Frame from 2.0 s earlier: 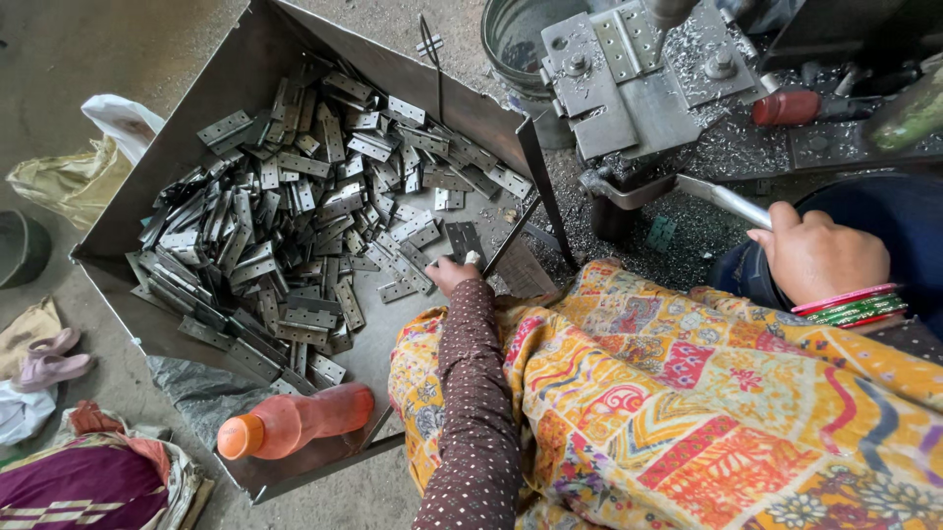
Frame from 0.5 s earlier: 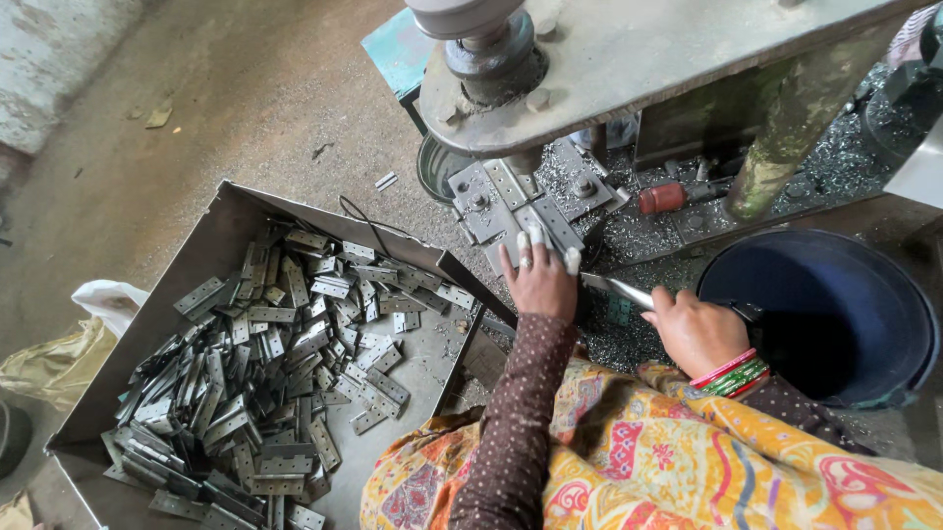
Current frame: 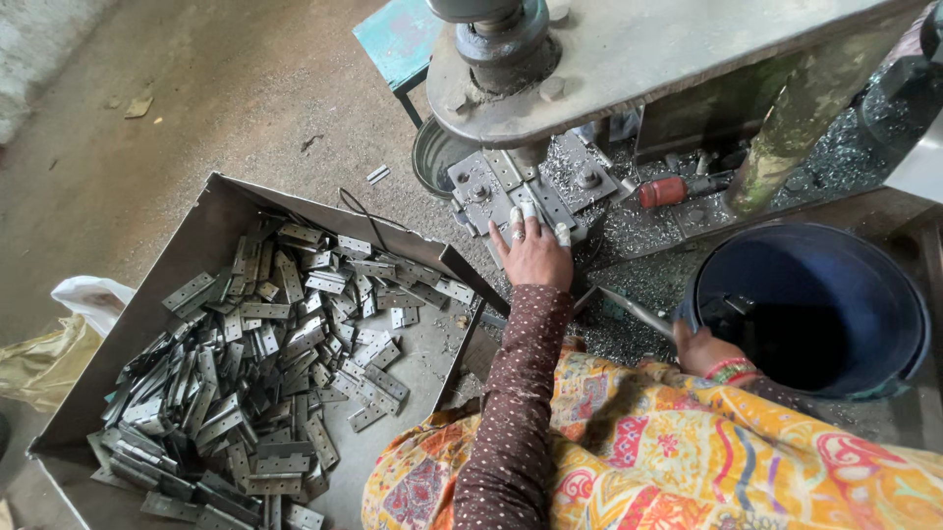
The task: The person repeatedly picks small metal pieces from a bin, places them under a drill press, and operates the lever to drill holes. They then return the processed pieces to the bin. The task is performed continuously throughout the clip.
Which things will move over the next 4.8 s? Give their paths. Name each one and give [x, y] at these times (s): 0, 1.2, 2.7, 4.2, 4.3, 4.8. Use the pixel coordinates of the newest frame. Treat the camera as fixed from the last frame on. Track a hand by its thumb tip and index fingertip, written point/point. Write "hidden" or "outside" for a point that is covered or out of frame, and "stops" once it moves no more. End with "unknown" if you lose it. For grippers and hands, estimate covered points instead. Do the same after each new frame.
metal drill press lever: [626, 305] [615, 305] [619, 283] [624, 293] stops
steel hinge with holes: [542, 208] [504, 181] [524, 206] [533, 204] [531, 199] [524, 183]
left hand: [553, 233]/[542, 219] [533, 226]/[530, 223] [530, 227]/[526, 211] [548, 232]/[540, 230] [547, 226]/[537, 224] [540, 226]/[535, 224]
right hand: [669, 351]/[681, 326] [672, 345]/[674, 326] [653, 319]/[674, 305] [668, 342]/[685, 321] [671, 360]/[686, 328] [670, 346]/[683, 327]

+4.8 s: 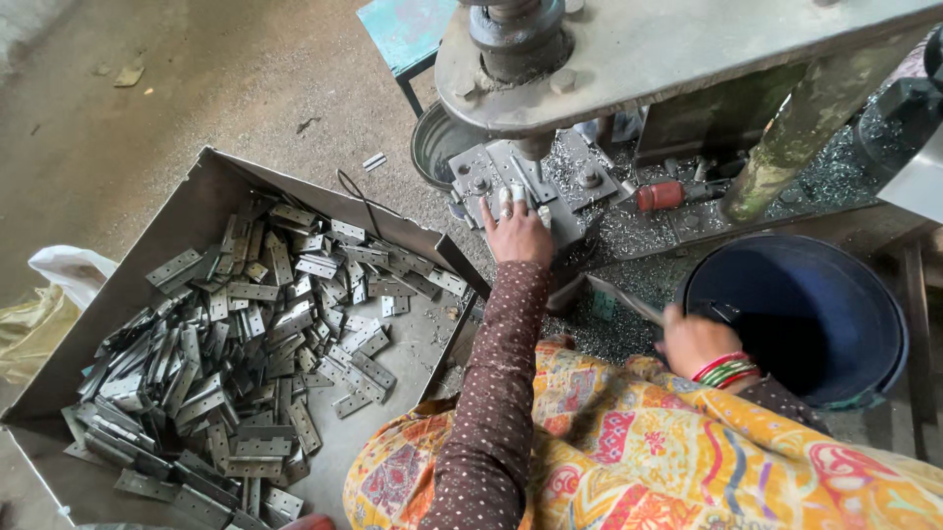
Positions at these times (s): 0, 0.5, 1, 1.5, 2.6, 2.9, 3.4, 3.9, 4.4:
metal drill press lever: [619, 296] [616, 283] [634, 282] [630, 273] [616, 292] [611, 291] [616, 304] [614, 296] [613, 309]
steel hinge with holes: [525, 177] [512, 166] [510, 162] [510, 162] [510, 162] [510, 166] [502, 158] hidden hidden
steel hinge with holes: hidden hidden hidden [344, 355] [545, 215] [540, 208] [535, 201] [518, 179] [513, 181]
left hand: [539, 221]/[534, 218] [534, 217]/[530, 219] [518, 252]/[512, 234] [389, 358]/[358, 359] [554, 257]/[543, 241] [556, 240]/[543, 235] [555, 225]/[538, 221] [550, 223]/[539, 232] [533, 221]/[524, 216]
right hand: [665, 343]/[678, 325] [666, 329]/[678, 317] [678, 343]/[706, 334] [678, 321]/[711, 316] [657, 341]/[676, 319] [652, 342]/[674, 321] [672, 345]/[678, 327] [666, 360]/[677, 338] [664, 366]/[671, 344]

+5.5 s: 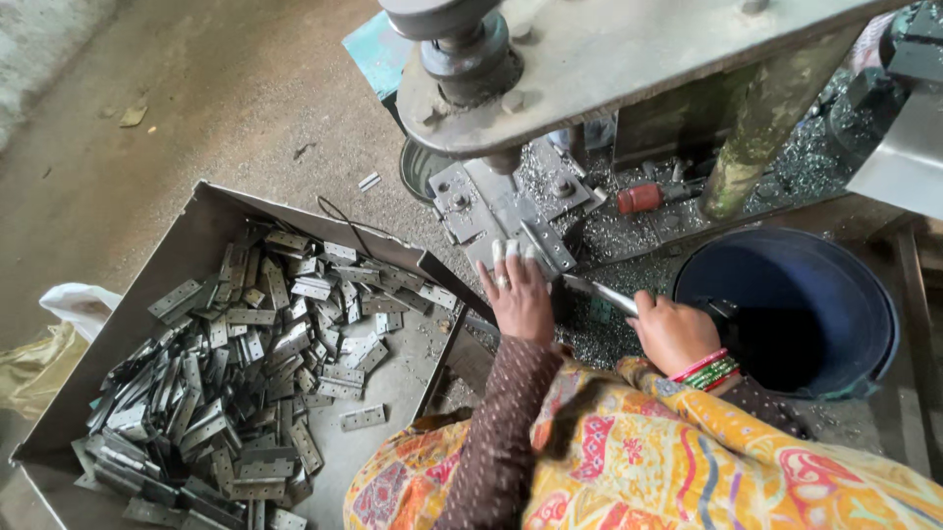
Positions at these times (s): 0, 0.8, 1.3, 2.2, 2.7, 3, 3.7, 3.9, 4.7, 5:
metal drill press lever: [598, 291] [597, 291] [604, 309] [602, 305] [601, 307] [610, 308] [608, 282] [606, 281] [596, 287] [595, 290]
steel hinge with holes: [544, 247] [492, 229] [512, 218] [504, 208] [497, 198] [493, 182] stops
steel hinge with holes: hidden hidden hidden hidden hidden hidden [364, 340] [363, 342] [393, 333] [477, 238]
left hand: [529, 278]/[526, 249] [510, 264]/[481, 243] [529, 247]/[521, 246] [521, 239]/[518, 249] [522, 240]/[519, 248] [520, 231]/[518, 239] [384, 360]/[353, 341] [387, 358]/[369, 341] [399, 343]/[373, 331] [483, 250]/[462, 230]
right hand: [629, 320]/[647, 311] [630, 324]/[647, 311] [649, 350]/[656, 328] [653, 352]/[663, 330] [652, 353]/[661, 325] [651, 341]/[666, 327] [651, 327]/[684, 317] [653, 328]/[682, 313] [640, 335]/[658, 314] [636, 335]/[650, 316]

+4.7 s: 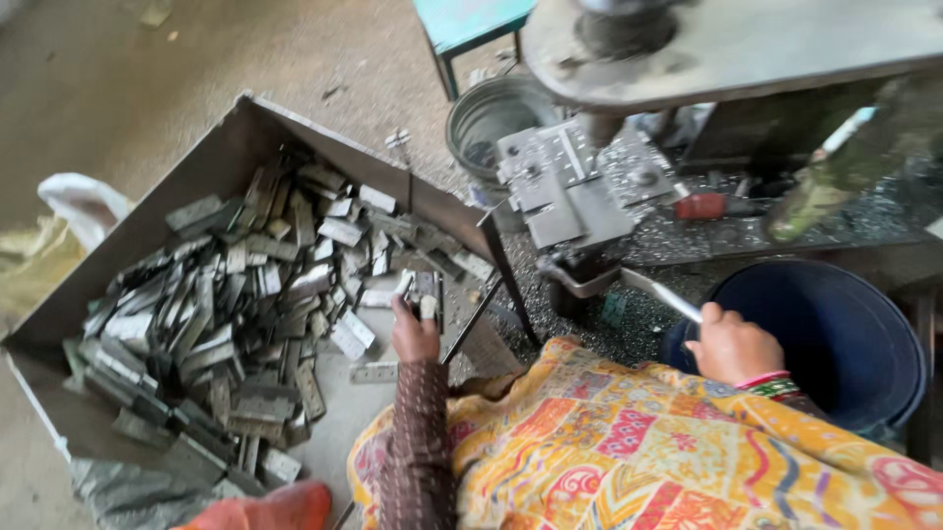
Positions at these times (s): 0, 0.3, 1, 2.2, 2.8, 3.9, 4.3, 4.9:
metal drill press lever: [653, 289] [655, 291] [653, 303] [644, 305] [643, 316] [666, 289] [664, 293] [652, 304]
steel hinge with holes: [424, 296] [553, 213] [589, 197] [573, 170] [560, 159] [600, 192] [585, 225] [600, 192]
left hand: [429, 308]/[404, 290] [557, 227]/[539, 200] [608, 225]/[584, 225] [581, 210]/[574, 217] [570, 199]/[567, 213] [596, 208]/[599, 177] [592, 262]/[561, 223] [604, 229]/[588, 236]
right hand: [691, 345]/[718, 327] [689, 345]/[711, 328] [694, 353]/[709, 338] [690, 356]/[704, 339] [690, 355]/[694, 346] [695, 336]/[718, 321] [692, 336]/[716, 324] [694, 368]/[711, 344]

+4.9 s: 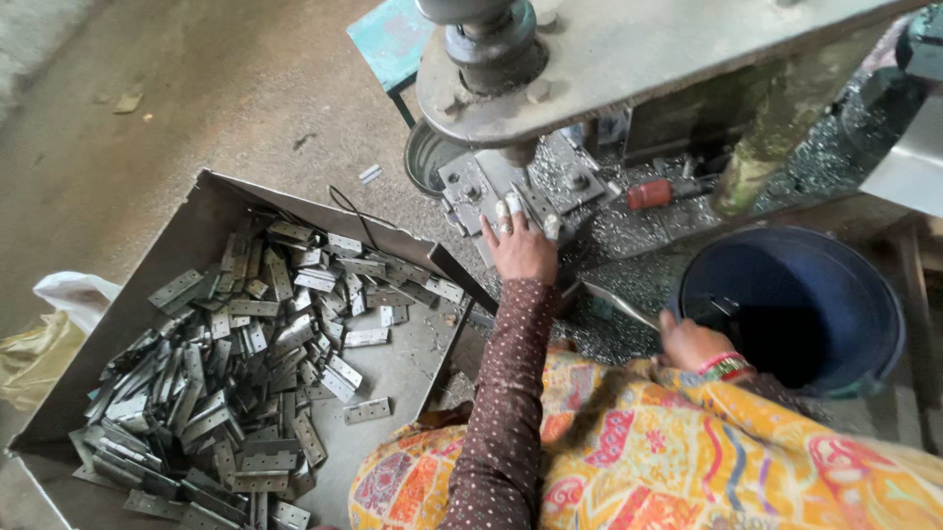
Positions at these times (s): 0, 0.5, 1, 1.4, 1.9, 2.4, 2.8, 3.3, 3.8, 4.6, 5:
steel hinge with holes: [533, 206] [536, 208] [525, 199] [519, 198] [504, 180] stops
steel hinge with holes: [342, 378] [342, 378] [342, 378] [342, 378] [342, 378] [342, 378] [327, 363] [334, 360] [452, 228] [527, 215] [527, 220]
left hand: [549, 238]/[537, 246] [542, 235]/[533, 232] [541, 228]/[533, 235] [534, 235]/[531, 231] [536, 229]/[526, 229] [529, 242]/[522, 242] [374, 358]/[347, 354] [346, 358]/[344, 355] [491, 267]/[489, 243] [541, 249]/[531, 246] [544, 248]/[535, 245]
right hand: [661, 356]/[673, 330] [658, 347]/[667, 334] [651, 344]/[662, 323] [655, 346]/[668, 323] [659, 350]/[667, 333] [662, 364]/[679, 347] [655, 335]/[688, 327] [658, 338]/[681, 320] [646, 347]/[667, 329] [647, 344]/[666, 327] [656, 370]/[670, 336]

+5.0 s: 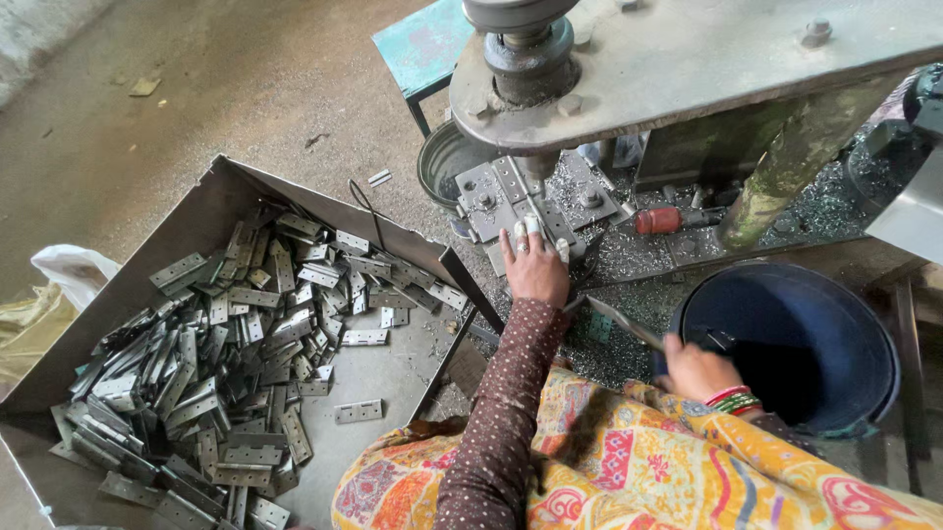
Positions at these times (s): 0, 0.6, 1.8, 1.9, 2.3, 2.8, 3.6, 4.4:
steel hinge with holes: [542, 221] [531, 202] [537, 199] [560, 232] [556, 238] [533, 236] [555, 220] [544, 213]
left hand: [556, 250]/[547, 247] [546, 238]/[542, 240] [549, 237]/[541, 231] [563, 278]/[557, 266] [543, 241]/[534, 239] [533, 272]/[507, 240] [564, 245]/[545, 241] [557, 246]/[540, 247]
right hand: [660, 380]/[676, 347] [660, 363]/[675, 345] [651, 345]/[678, 330] [648, 343]/[673, 330] [649, 342]/[670, 330] [650, 344]/[673, 334] [655, 377]/[671, 347] [660, 367]/[675, 343]

